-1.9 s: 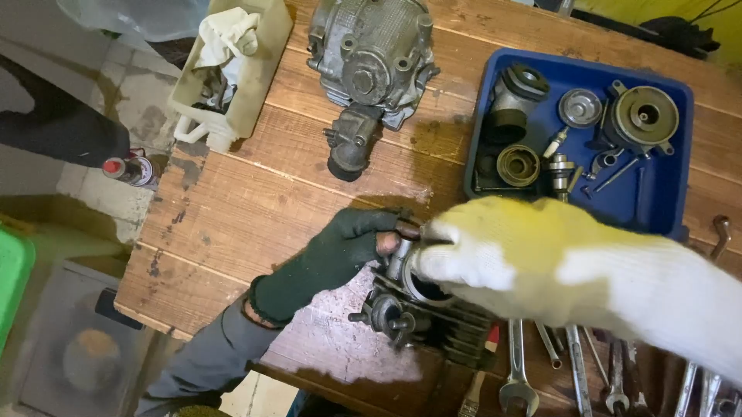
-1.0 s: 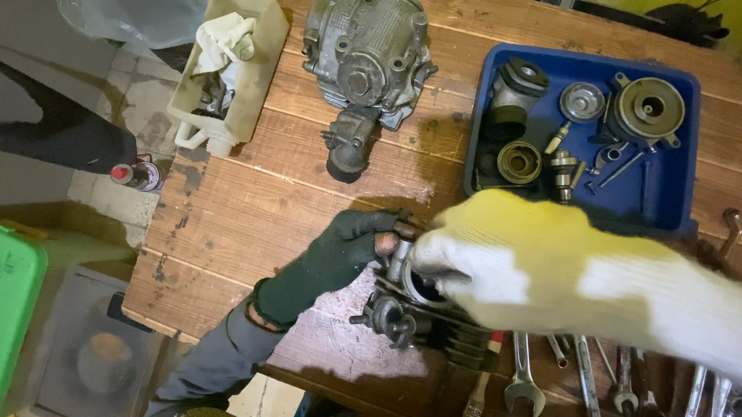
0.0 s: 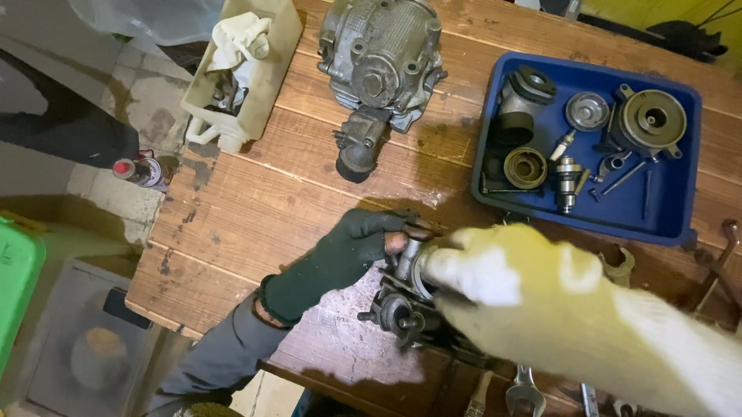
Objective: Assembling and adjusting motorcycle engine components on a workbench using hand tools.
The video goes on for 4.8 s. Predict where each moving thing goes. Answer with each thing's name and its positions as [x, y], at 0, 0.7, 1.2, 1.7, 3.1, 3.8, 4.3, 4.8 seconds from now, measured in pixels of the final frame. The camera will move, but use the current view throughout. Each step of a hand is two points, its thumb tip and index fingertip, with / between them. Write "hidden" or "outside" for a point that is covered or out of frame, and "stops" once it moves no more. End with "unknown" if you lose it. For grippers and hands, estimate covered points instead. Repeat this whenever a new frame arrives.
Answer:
finned metal cylinder head with round opening: [417, 306] [430, 302] [431, 303] [442, 307] [468, 349] [468, 350] [474, 357] [467, 355]
small steel rocker arm: hidden [438, 271] [441, 271] hidden [470, 382] [465, 389] [471, 391] [463, 395]
left hand: [404, 241]/[426, 232] [406, 242]/[428, 232] [405, 242]/[426, 236] [386, 332]/[445, 232] outside/[455, 358] outside/[447, 351] outside/[451, 358] outside/[451, 363]
right hand: [439, 300]/[432, 274] [453, 269]/[437, 229] [455, 274]/[448, 229] [457, 276]/[457, 275] [473, 406]/[485, 386] outside/[486, 410] outside outside

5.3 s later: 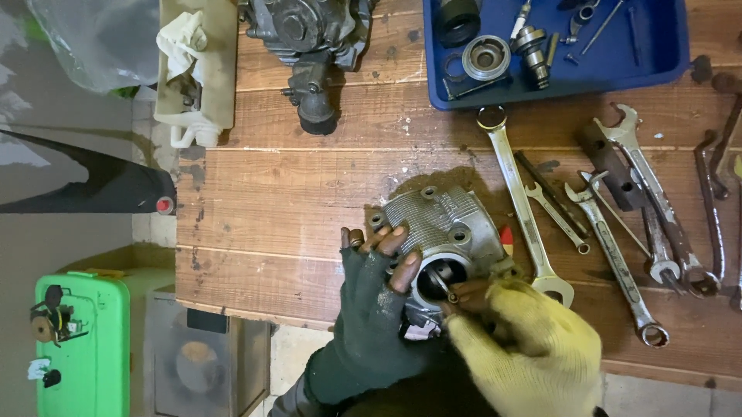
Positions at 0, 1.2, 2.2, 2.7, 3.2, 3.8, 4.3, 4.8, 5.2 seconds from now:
finned metal cylinder head with round opening: [438, 244] [435, 242] [423, 236] [419, 236] [397, 221] [354, 191] [345, 265] [366, 235] [357, 228]
small steel rocker arm: [445, 287] [433, 284] [417, 275] [406, 284] [379, 257] [339, 233] [328, 223] [337, 220] [314, 240]
left hand: [443, 306]/[413, 257] [419, 325]/[416, 267] [404, 310]/[400, 259] [389, 314]/[403, 256] [399, 321]/[364, 235] [324, 256]/[328, 218] [332, 245]/[341, 212] [330, 226]/[348, 193] [313, 251]/[317, 217]
right hand: [454, 308]/[480, 308] [437, 302]/[453, 310] [425, 291]/[449, 299] [413, 295]/[422, 302] [399, 276]/[414, 263] [361, 238]/[362, 215] [365, 228]/[361, 206] [364, 324]/[452, 193] [397, 276]/[380, 209]

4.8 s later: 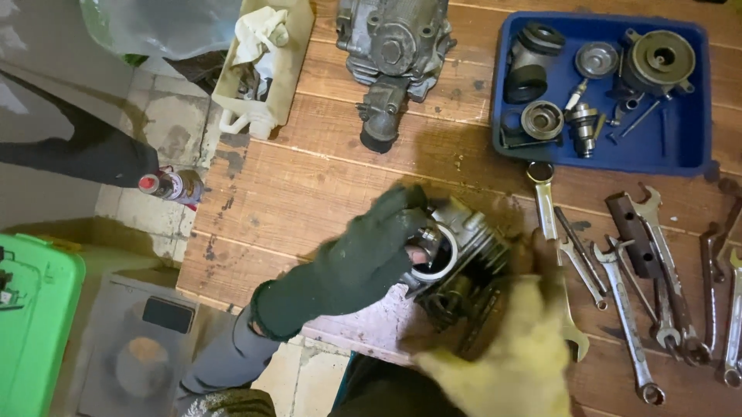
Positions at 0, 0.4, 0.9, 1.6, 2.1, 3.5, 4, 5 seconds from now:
finned metal cylinder head with round opening: [454, 261] [445, 252] [440, 239] [431, 236] [431, 236] [438, 254] [440, 262] [440, 264]
small steel rocker arm: [424, 241] [409, 256] [400, 285] [398, 298] [431, 308] [454, 285] [454, 296] [454, 297]
left hand: [418, 245]/[440, 217] [406, 266]/[416, 235] [395, 295]/[382, 239] [396, 301]/[372, 254] [420, 301]/[419, 290] [444, 305]/[417, 238] [444, 316]/[417, 249] [440, 314]/[422, 270]
right hand: [409, 346]/[529, 237] [462, 305]/[464, 238] [502, 230]/[443, 228] [499, 264]/[500, 216] [422, 330]/[452, 305] [454, 313]/[470, 305] [451, 316]/[472, 313] [447, 314]/[468, 316]

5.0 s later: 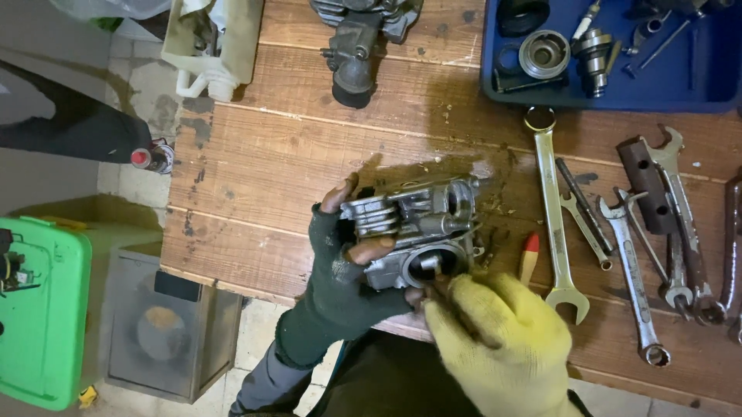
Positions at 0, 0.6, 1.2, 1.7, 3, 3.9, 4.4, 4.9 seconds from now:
finned metal cylinder head with round opening: [417, 233] [419, 231] [420, 227] [417, 230] [417, 227] [411, 218] stops
small steel rocker arm: [435, 268] [436, 265] [436, 262] [434, 264] [436, 266] [423, 251] [415, 253] [414, 259]
left hand: [421, 286]/[395, 241] [421, 286]/[394, 238] [410, 272]/[354, 192] [411, 282]/[390, 253] [417, 267]/[354, 201] [416, 263]/[397, 244] [387, 245]/[370, 190] [399, 271]/[385, 271]
right hand: [428, 286]/[450, 288] [443, 291]/[452, 281] [433, 285]/[452, 281] [432, 286]/[449, 280] [436, 294]/[461, 288] [427, 288]/[453, 280] [424, 280]/[421, 294] [417, 287]/[442, 285]

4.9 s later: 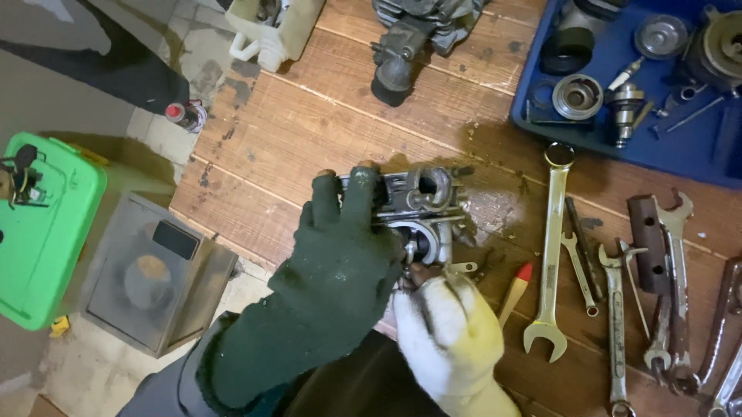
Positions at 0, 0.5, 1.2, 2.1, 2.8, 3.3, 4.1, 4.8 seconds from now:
finned metal cylinder head with round opening: [415, 213] [419, 221] [410, 218] [410, 213] [401, 216] [393, 224] [403, 222] [410, 231]
small steel rocker arm: [409, 255] [410, 260] [409, 257] [415, 254] [418, 256] [415, 255] [427, 254] [435, 263]
left hand: [392, 262]/[379, 260] [388, 244]/[380, 161] [380, 252]/[370, 183] [401, 265]/[381, 250] [396, 278]/[394, 244] [360, 234]/[378, 167] [372, 209]/[400, 191] [380, 223]/[404, 197]
right hand: [405, 283]/[429, 282] [406, 290]/[424, 287] [404, 295]/[427, 283] [424, 284]/[437, 273] [419, 275]/[441, 275] [422, 284]/[437, 273] [426, 289]/[449, 272] [441, 290]/[460, 281]

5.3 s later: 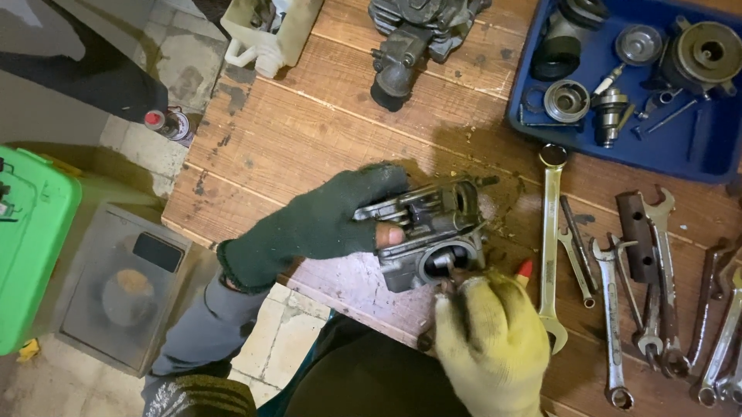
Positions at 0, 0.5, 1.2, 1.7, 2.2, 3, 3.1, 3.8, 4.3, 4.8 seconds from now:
finned metal cylinder head with round opening: [428, 234] [426, 232] [427, 232] [426, 231] [428, 231] [437, 231] [438, 232] [432, 225] [418, 205] [432, 192]
small steel rocker arm: [446, 264] [445, 263] [441, 262] [446, 262] [446, 265] [444, 269] [444, 270] [444, 261] [433, 233] [433, 235]
left hand: [402, 233]/[419, 209] [397, 232]/[415, 206] [399, 230]/[406, 215] [399, 229]/[405, 214] [401, 231]/[422, 204] [406, 232]/[434, 186] [408, 232]/[435, 186] [401, 226]/[411, 208] [387, 189]/[412, 142] [433, 235]/[392, 236]
right hand: [447, 295]/[474, 283] [445, 294]/[470, 282] [439, 295]/[457, 280] [446, 292]/[469, 281] [444, 300]/[465, 282] [448, 293]/[471, 292] [447, 293]/[463, 287] [452, 293]/[465, 281] [439, 256]/[457, 239] [444, 270]/[457, 245]

